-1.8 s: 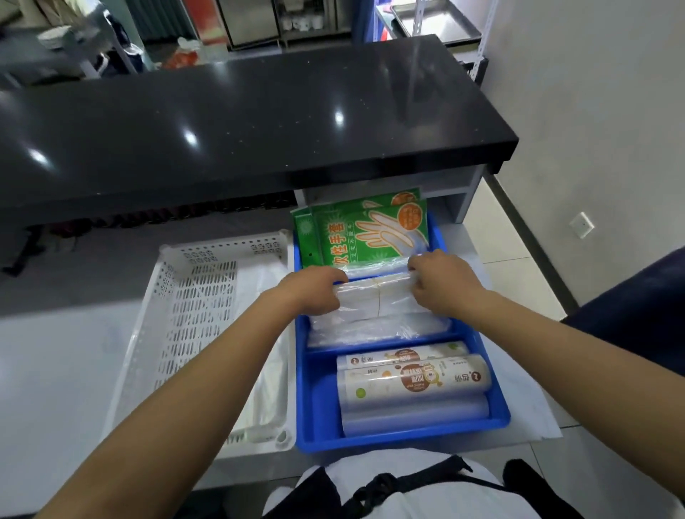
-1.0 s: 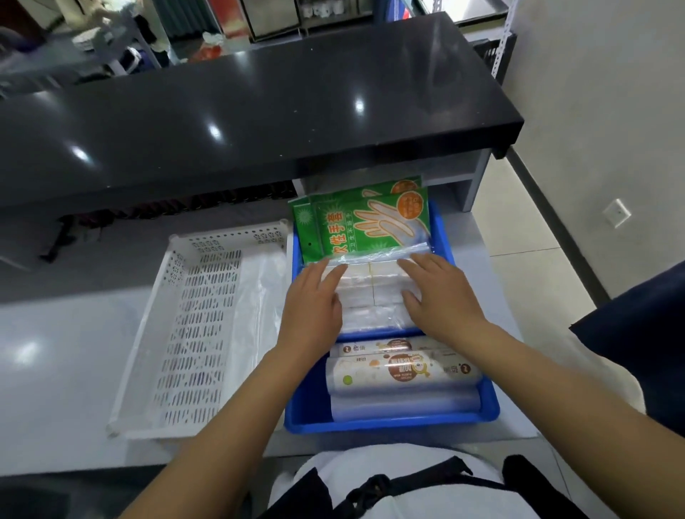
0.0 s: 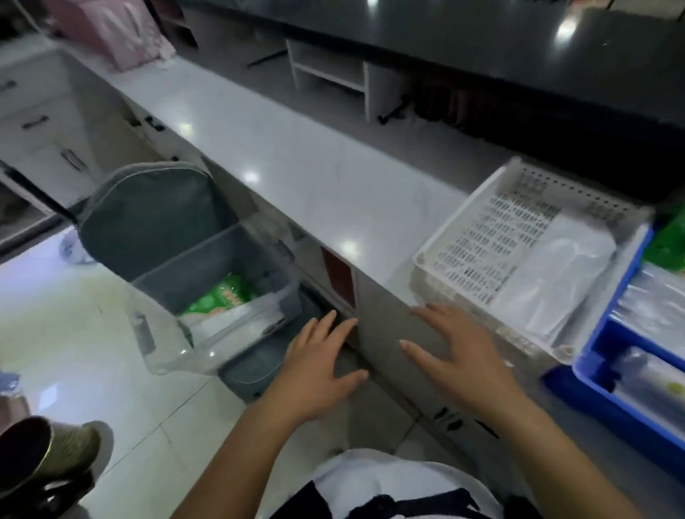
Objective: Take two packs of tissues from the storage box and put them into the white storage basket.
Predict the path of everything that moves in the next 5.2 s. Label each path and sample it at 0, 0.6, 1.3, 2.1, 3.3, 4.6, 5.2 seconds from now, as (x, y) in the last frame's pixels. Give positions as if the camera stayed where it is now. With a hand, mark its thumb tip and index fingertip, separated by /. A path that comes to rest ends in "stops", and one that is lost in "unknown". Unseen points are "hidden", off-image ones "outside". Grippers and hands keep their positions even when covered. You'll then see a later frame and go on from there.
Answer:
white banded tissue pack: (230, 320) (230, 320) (230, 320) (236, 321) (194, 272) (423, 211) (484, 241)
left hand: (372, 368)/(358, 311) (219, 357)/(208, 329) (202, 319)/(196, 313) (216, 332)/(215, 314) (179, 286)/(185, 278) (411, 195)/(433, 180) (438, 224)/(446, 216)
right hand: (404, 340)/(411, 303) (247, 318)/(256, 295) (232, 293)/(237, 283) (254, 311)/(254, 301) (215, 254)/(233, 256) (426, 217)/(456, 189) (491, 241)/(517, 228)

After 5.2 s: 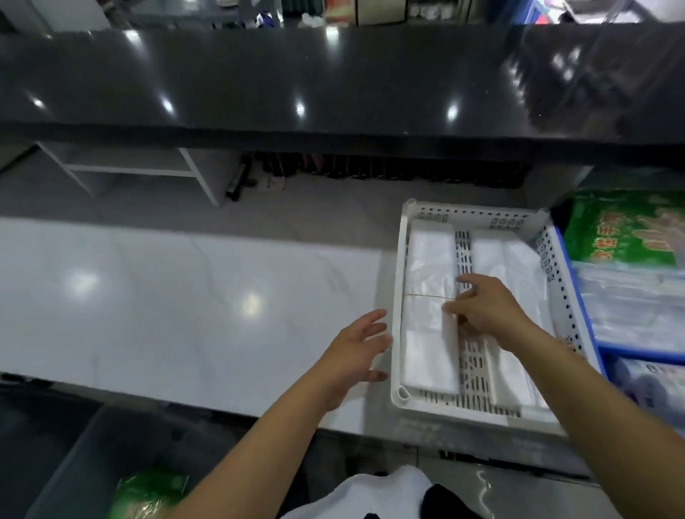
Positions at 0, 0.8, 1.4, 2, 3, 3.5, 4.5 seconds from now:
white banded tissue pack: (430, 305) (420, 358) stops
left hand: (391, 332)/(388, 308) (345, 369)/(339, 329) outside outside outside outside outside
right hand: (443, 308)/(453, 277) (404, 311)/(420, 273) outside outside (189, 499)/(190, 501) (101, 483)/(87, 491) outside

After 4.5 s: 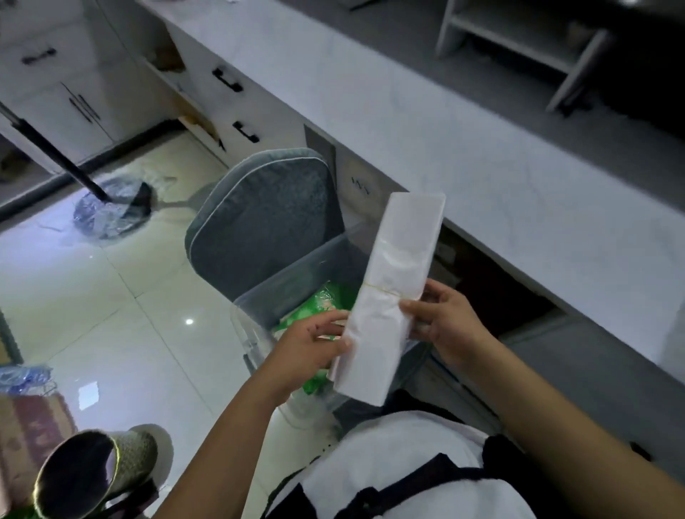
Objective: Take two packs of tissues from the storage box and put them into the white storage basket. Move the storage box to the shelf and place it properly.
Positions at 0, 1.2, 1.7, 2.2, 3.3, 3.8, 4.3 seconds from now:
white banded tissue pack: (387, 296) outside outside outside hidden hidden hidden
left hand: (352, 342)/(354, 314) outside outside outside (304, 433)/(281, 398) (277, 375)/(245, 379) (269, 369)/(249, 361)
right hand: (401, 306)/(400, 285) outside outside outside (395, 400)/(400, 359) (398, 383)/(402, 353) (414, 310)/(422, 294)

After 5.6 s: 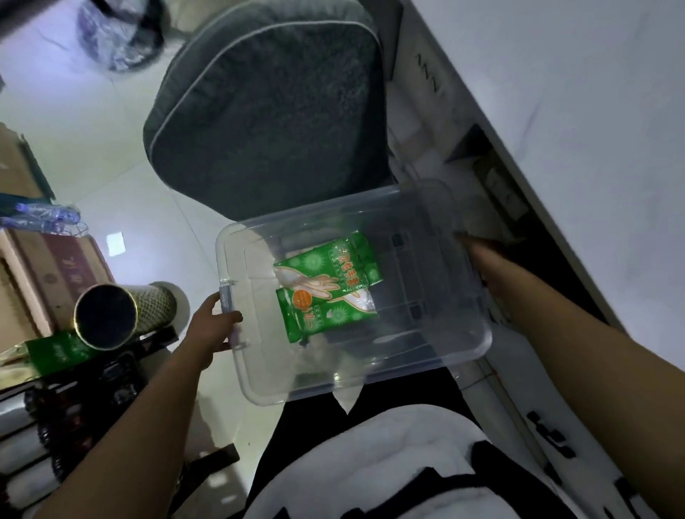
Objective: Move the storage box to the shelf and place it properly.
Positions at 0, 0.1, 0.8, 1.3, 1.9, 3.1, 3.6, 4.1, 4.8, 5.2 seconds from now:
clear plastic storage box: (353, 291) (361, 301) (402, 464) outside outside outside outside outside outside outside
left hand: (239, 321)/(231, 296) (243, 316)/(237, 298) (340, 364)/(335, 351) outside outside outside outside outside outside outside
right hand: (449, 232)/(453, 247) (470, 248)/(462, 263) outside outside outside outside outside outside outside outside

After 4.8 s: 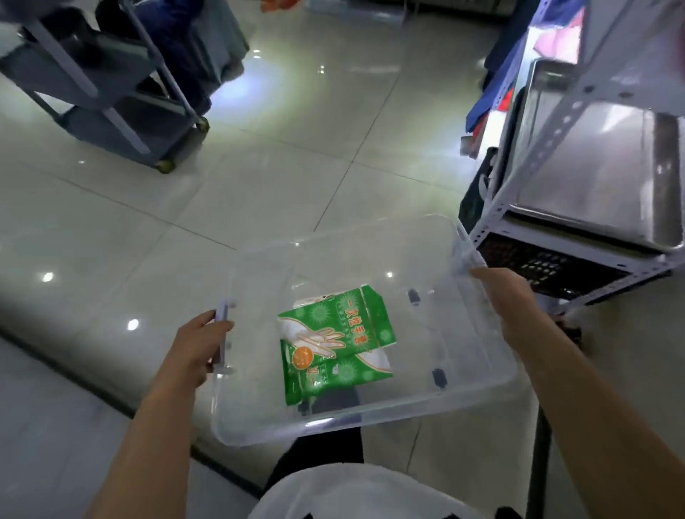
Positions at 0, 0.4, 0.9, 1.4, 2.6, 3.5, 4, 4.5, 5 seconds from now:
clear plastic storage box: (359, 332) (354, 183) (382, 82) (396, 27) (416, 75) (422, 158) stops
clear plastic box lid: hidden hidden hidden hidden (506, 137) (506, 137) (506, 137) (504, 139) (463, 101)
left hand: (234, 323)/(233, 311) (249, 155)/(249, 152) (308, 37)/(305, 42) outside (439, 26)/(446, 31) (447, 119)/(454, 120) (468, 119)/(475, 120) (487, 130)/(497, 129) (470, 81)/(473, 74)
right hand: (469, 270)/(468, 277) (448, 123)/(450, 135) (459, 29)/(459, 40) outside/(459, 0) (422, 74)/(422, 81) (419, 172)/(420, 179) (445, 164)/(455, 171) (465, 166)/(478, 165) (449, 124)/(452, 122)

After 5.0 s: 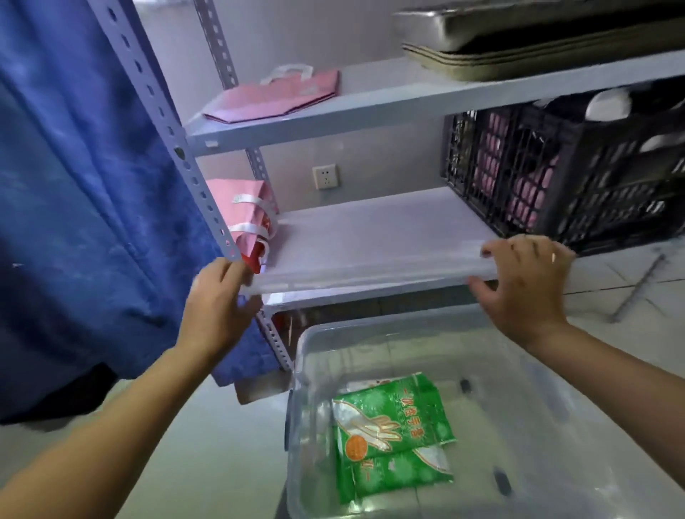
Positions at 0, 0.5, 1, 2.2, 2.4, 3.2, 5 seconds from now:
clear plastic storage box: (444, 423) (444, 423) (444, 423) (444, 423) (444, 423) (432, 434) (407, 287)
clear plastic box lid: (369, 273) (424, 388) (424, 437) (432, 411) (430, 411) (430, 418) (408, 232)
left hand: (253, 302)/(247, 286) (280, 290)/(284, 258) (299, 415)/(297, 369) (306, 414)/(302, 400) (306, 415)/(302, 400) (307, 414)/(298, 398) (217, 336)/(236, 304)
right hand: (477, 275)/(490, 255) (496, 270)/(508, 246) (557, 420)/(571, 400) (532, 400)/(563, 392) (546, 400)/(564, 392) (547, 401)/(575, 400) (629, 273)/(616, 249)

